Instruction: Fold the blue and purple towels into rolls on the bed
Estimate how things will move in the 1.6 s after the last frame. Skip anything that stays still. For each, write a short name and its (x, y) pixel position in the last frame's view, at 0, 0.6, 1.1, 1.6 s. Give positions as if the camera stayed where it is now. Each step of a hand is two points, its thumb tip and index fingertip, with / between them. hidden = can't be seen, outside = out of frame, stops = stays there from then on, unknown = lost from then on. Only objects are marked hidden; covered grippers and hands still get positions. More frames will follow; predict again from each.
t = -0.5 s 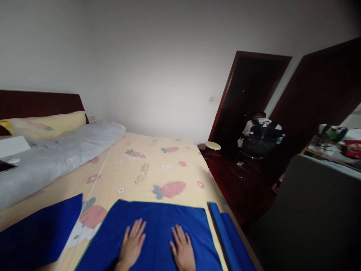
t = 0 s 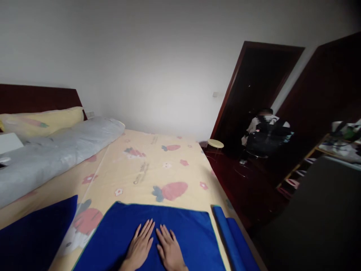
left hand: (146, 237)/(151, 223) (117, 213)/(114, 203) (137, 214)/(136, 203) (126, 209)/(122, 199)
right hand: (163, 245)/(161, 229) (194, 222)/(202, 213) (180, 220)/(185, 209) (188, 216)/(194, 208)

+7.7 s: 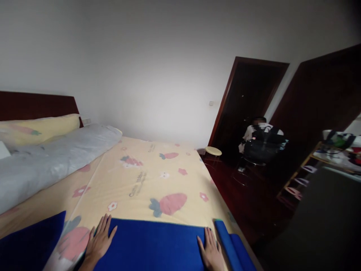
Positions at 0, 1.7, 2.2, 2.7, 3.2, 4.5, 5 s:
blue towel with green trim: (152, 257) hidden (153, 268) (152, 268) outside (161, 231) outside
left hand: (115, 230)/(111, 217) (156, 252)/(160, 234) (162, 226)/(160, 219) (163, 216)/(160, 210) (135, 191)/(133, 190) (93, 213)/(95, 207) outside

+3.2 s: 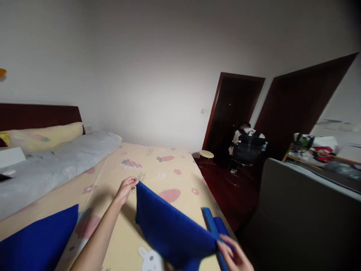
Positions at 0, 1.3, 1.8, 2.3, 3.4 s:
blue towel with green trim: (172, 230) (159, 200) (154, 257) stops
left hand: (140, 179)/(138, 180) (114, 190)/(113, 188) outside outside outside/(140, 261)
right hand: (219, 237)/(216, 227) (202, 200)/(204, 201) unknown

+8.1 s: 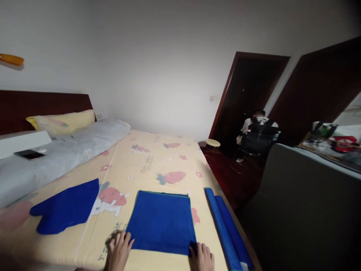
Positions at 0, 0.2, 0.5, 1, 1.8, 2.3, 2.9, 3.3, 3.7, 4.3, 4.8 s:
left hand: (130, 238)/(130, 234) (129, 238)/(133, 231) (156, 255)/(162, 246) (121, 257)/(129, 241) (122, 231)/(128, 228) (136, 231)/(135, 225) (138, 238)/(145, 227) (149, 236)/(154, 230) (151, 239)/(158, 228) (151, 237)/(159, 227) (140, 240)/(145, 226)

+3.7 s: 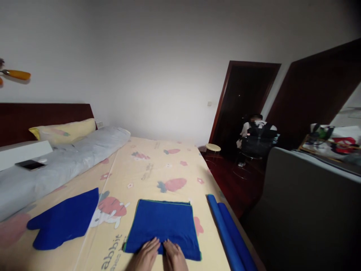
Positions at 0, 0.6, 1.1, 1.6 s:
left hand: (153, 253)/(160, 241) (153, 251)/(161, 239) (141, 254)/(146, 239) (132, 256)/(137, 241)
right hand: (168, 253)/(163, 242) (168, 252)/(166, 239) (176, 257)/(175, 241) (190, 257)/(187, 243)

